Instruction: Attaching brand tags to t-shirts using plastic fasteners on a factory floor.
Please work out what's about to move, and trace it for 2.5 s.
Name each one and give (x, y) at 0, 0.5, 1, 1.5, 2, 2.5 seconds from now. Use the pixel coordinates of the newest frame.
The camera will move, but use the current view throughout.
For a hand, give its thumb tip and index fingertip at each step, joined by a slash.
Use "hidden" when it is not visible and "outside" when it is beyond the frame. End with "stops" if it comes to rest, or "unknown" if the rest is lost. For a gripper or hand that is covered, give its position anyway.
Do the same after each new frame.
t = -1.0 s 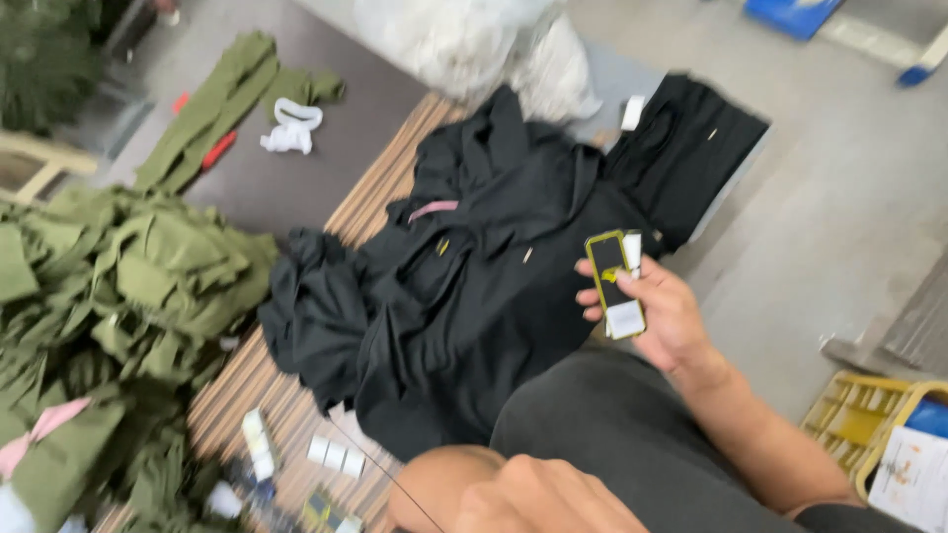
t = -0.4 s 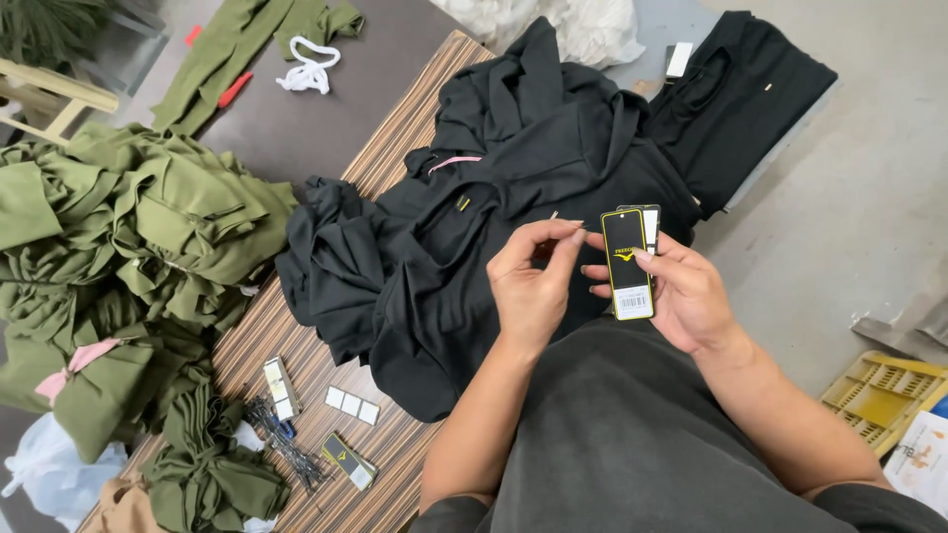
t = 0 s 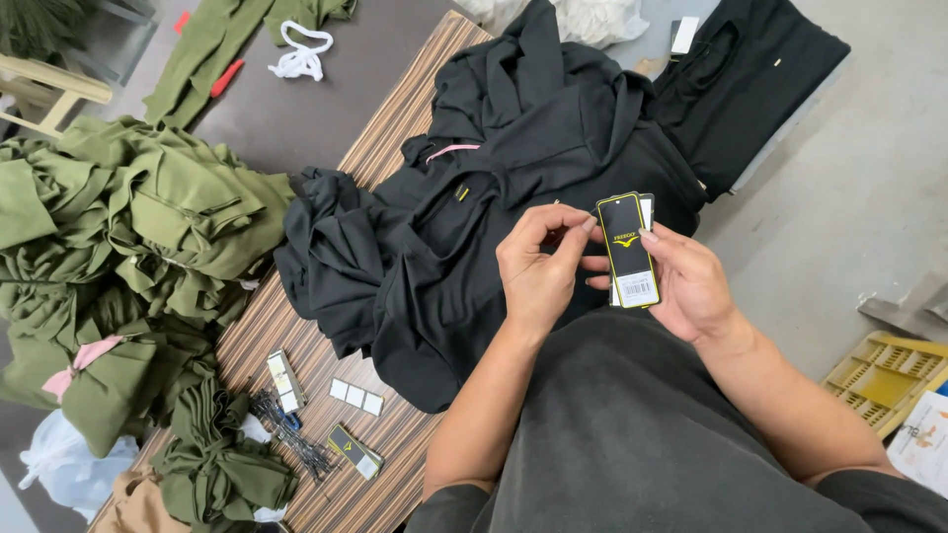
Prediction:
left hand: (593, 219)/(589, 217) (594, 224)/(588, 222) (583, 222)/(576, 220) (576, 220)/(568, 218) (588, 223)/(581, 219) (587, 230)/(583, 228)
right hand: (640, 233)/(605, 221) (617, 250)/(602, 231) (630, 242)/(598, 233) (602, 251)/(597, 238) (620, 235)/(592, 232) (615, 241)/(590, 242)

